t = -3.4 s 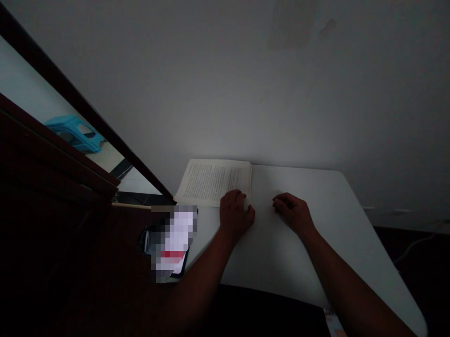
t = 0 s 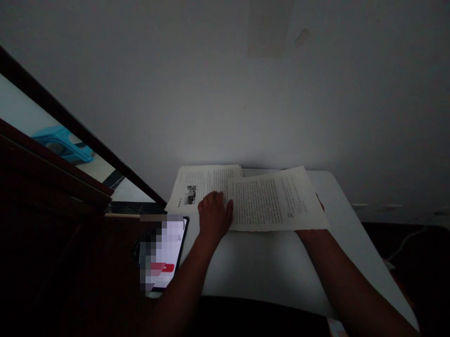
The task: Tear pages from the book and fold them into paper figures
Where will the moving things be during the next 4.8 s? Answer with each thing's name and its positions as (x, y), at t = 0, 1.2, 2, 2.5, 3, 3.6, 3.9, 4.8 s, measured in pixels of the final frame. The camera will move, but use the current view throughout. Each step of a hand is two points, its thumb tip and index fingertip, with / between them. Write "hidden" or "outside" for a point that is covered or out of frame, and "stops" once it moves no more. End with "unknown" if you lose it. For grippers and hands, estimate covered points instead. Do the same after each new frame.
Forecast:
printed book page: (274, 201) (270, 212) (266, 215) (275, 210) (275, 216) stops
left hand: (230, 202)/(223, 195) (263, 242)/(273, 234) (253, 228)/(252, 214) (264, 192)/(261, 193) (262, 196)/(260, 205) (260, 193)/(262, 203) stops
right hand: (309, 192)/(298, 201) (273, 202)/(281, 186) (267, 202)/(277, 188) (280, 200)/(290, 182) (284, 196)/(282, 192) stops

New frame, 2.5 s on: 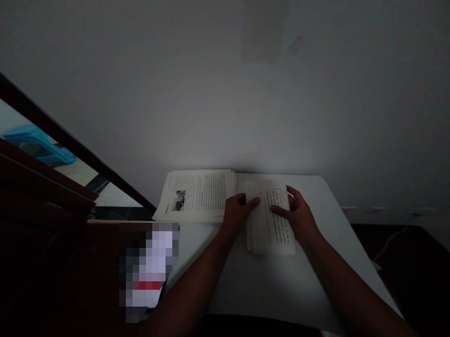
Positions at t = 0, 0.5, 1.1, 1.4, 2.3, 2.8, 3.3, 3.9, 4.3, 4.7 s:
printed book page: (269, 218) (270, 225) (270, 227) (270, 227) (269, 225) (270, 226) (270, 228) stops
left hand: (258, 199)/(255, 199) (256, 203)/(253, 212) (253, 199)/(256, 209) (253, 199)/(256, 209) (254, 200)/(256, 211) (253, 200)/(258, 207) (254, 202)/(257, 210) (255, 204)/(256, 214) stops
right hand: (274, 207)/(284, 188) (278, 203)/(276, 199) (278, 205)/(277, 200) (277, 205)/(276, 199) (276, 206)/(275, 200) (276, 207)/(276, 200) (281, 205)/(277, 201) (285, 206)/(281, 204) stops

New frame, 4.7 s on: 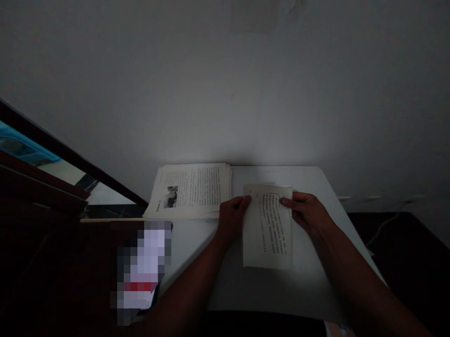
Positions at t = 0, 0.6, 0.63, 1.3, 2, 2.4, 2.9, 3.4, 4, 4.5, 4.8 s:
printed book page: (267, 226) (266, 224) (266, 224) (265, 226) (265, 228) (263, 227) (259, 222) (257, 219) (255, 217) stops
left hand: (251, 198)/(252, 209) (249, 196)/(251, 208) (248, 196)/(250, 208) (248, 196)/(249, 208) (248, 197)/(249, 209) (246, 196)/(246, 209) (240, 193)/(242, 204) (239, 191)/(240, 203) (237, 190)/(238, 201) (235, 189)/(238, 198) (232, 188)/(235, 197)
right hand: (282, 202)/(279, 197) (284, 199)/(279, 195) (285, 198)/(279, 195) (285, 195)/(289, 205) (289, 193)/(286, 195) (288, 193)/(285, 199) (281, 200)/(279, 207) (280, 199)/(279, 213) (277, 204)/(275, 216) (275, 204)/(275, 219) (274, 206)/(271, 221)

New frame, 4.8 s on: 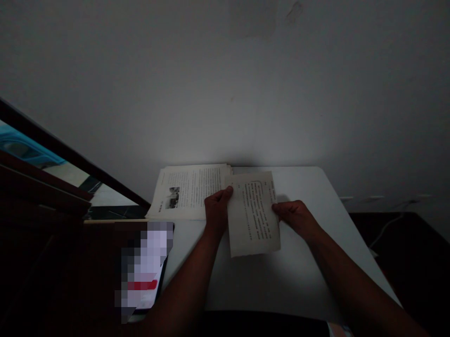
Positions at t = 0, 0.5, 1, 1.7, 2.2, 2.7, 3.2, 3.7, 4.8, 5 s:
printed book page: (253, 214) (253, 213) (248, 207) (249, 208) (246, 206) (246, 205) (244, 201) (241, 199) (249, 206) (252, 210)
left hand: (232, 188)/(235, 198) (232, 188)/(235, 197) (226, 186)/(229, 194) (226, 186)/(230, 193) (223, 185)/(227, 190) (222, 185)/(227, 191) (219, 185)/(224, 191) (216, 184)/(221, 191) (227, 187)/(231, 193) (232, 189)/(234, 199)
right hand: (274, 207)/(272, 221) (273, 208)/(272, 220) (273, 209)/(273, 224) (269, 211)/(272, 225) (269, 215)/(272, 227) (268, 216)/(275, 227) (268, 217)/(273, 227) (267, 219)/(272, 226) (274, 208)/(271, 203) (277, 207)/(271, 203)

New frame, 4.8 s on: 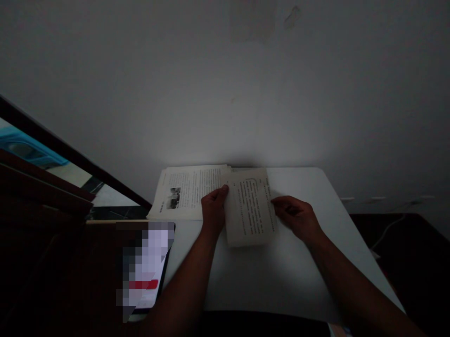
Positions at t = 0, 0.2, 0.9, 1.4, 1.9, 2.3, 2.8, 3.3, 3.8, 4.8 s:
printed book page: (250, 207) (252, 211) (264, 212) (263, 216) stops
left hand: (227, 187)/(231, 194) (232, 190)/(234, 200) (242, 196)/(241, 192) (269, 222)/(269, 219) stops
right hand: (275, 209)/(272, 203) (278, 207)/(272, 204) (279, 206)/(277, 201) (274, 210)/(271, 206) (278, 214)/(275, 214) (276, 203)/(274, 204) (275, 188)/(273, 188) (273, 195)/(271, 195) (278, 213)/(273, 203) (291, 253)/(283, 218)

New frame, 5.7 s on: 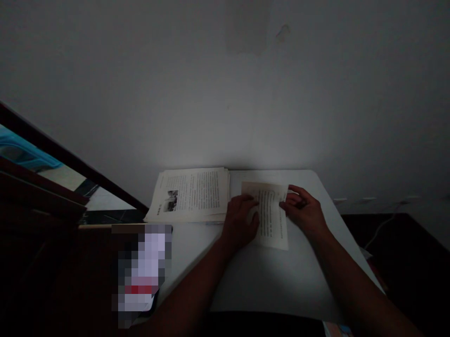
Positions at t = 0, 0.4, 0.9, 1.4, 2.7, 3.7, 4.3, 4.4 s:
printed book page: (266, 215) (266, 217) (259, 208) (264, 194) (262, 230) stops
left hand: (255, 214)/(257, 204) (248, 204)/(248, 206) (241, 200)/(240, 200) (250, 211)/(249, 210) (256, 211)/(257, 211) (252, 208)/(252, 212) stops
right hand: (280, 204)/(285, 188) (285, 204)/(286, 188) (281, 213)/(279, 204) (292, 201)/(290, 202) (278, 211)/(273, 204) (277, 212)/(272, 209) stops

